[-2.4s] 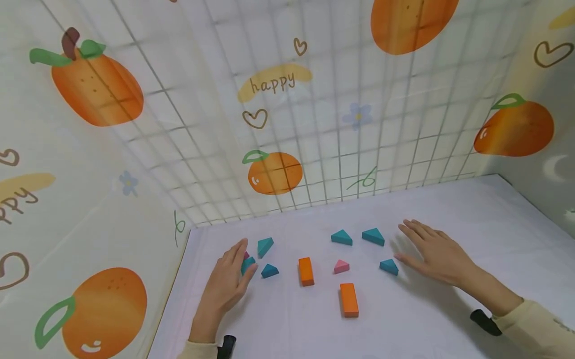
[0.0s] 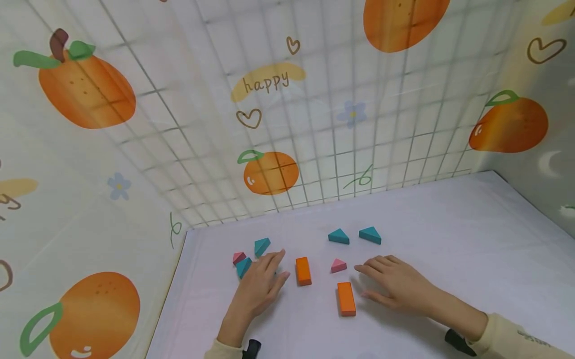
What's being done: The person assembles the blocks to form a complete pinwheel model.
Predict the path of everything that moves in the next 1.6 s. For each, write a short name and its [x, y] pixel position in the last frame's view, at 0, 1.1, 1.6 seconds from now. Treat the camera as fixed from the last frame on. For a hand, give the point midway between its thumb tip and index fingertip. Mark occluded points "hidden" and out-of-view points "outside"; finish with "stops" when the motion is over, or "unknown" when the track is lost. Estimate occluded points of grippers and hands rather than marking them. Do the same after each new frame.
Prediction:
left hand: [285, 262] [299, 270] [297, 271]
right hand: [356, 281] [349, 294] [346, 295]

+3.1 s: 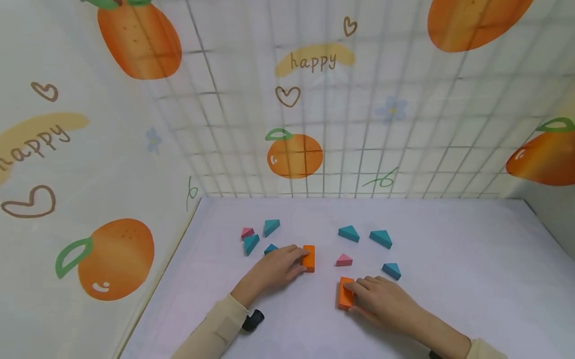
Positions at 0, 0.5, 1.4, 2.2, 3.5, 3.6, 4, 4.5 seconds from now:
orange rectangular block: [346, 293] [347, 293] [344, 291] [341, 290] [324, 290] stops
right hand: [346, 298] [346, 298] [345, 296] [347, 299] [332, 302] stops

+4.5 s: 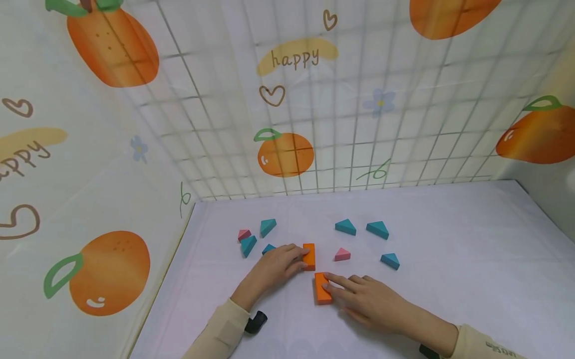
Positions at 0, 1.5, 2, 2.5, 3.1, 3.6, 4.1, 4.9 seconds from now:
orange rectangular block: [323, 288] [314, 286] [315, 286] [312, 283] stops
left hand: [305, 259] [307, 265] [317, 287] [313, 286] stops
right hand: [330, 299] [331, 300] [344, 287] [350, 287] [343, 264] [339, 265] [345, 252] [338, 252]

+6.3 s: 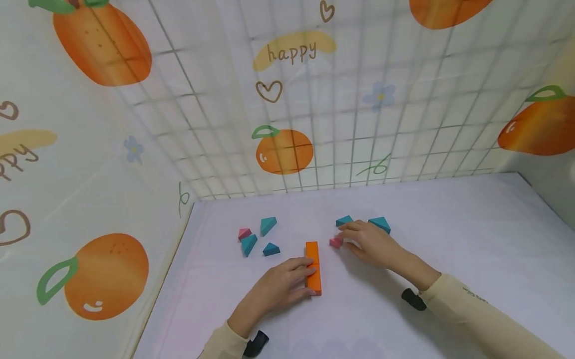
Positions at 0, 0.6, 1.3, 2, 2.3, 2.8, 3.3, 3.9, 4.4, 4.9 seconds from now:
small pink triangular block: [336, 242] [329, 239] [319, 235] [313, 236] stops
right hand: [340, 242] [331, 245] [321, 243] [315, 243] [313, 245] [311, 246] [311, 247] [312, 248] [312, 248] [327, 232]

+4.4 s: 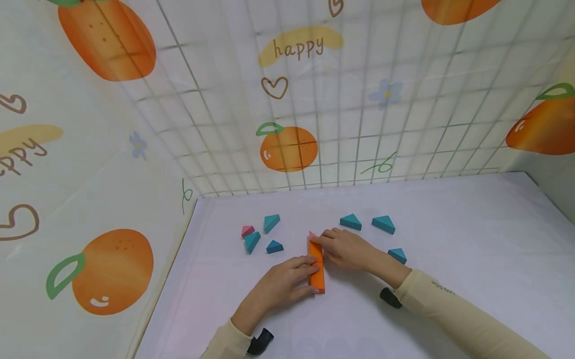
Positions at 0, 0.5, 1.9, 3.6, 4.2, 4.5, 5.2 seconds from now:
teal triangular block: [350, 221] hidden [340, 219] [334, 225] stops
right hand: [316, 247] [331, 231] [337, 232] stops

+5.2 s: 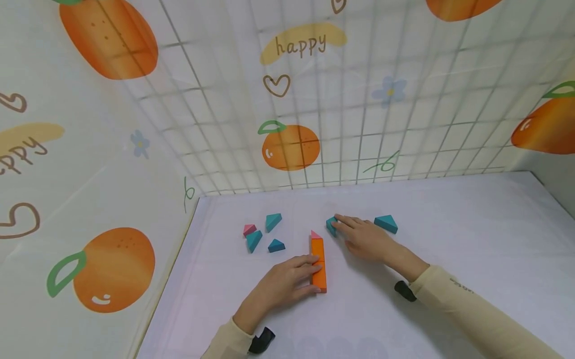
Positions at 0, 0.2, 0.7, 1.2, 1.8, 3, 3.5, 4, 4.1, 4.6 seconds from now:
teal triangular block: [332, 225] [332, 226] [331, 226] [335, 227] [332, 229] [321, 231] stops
right hand: [337, 232] [336, 233] [334, 234] [335, 233] [333, 234] [328, 239] stops

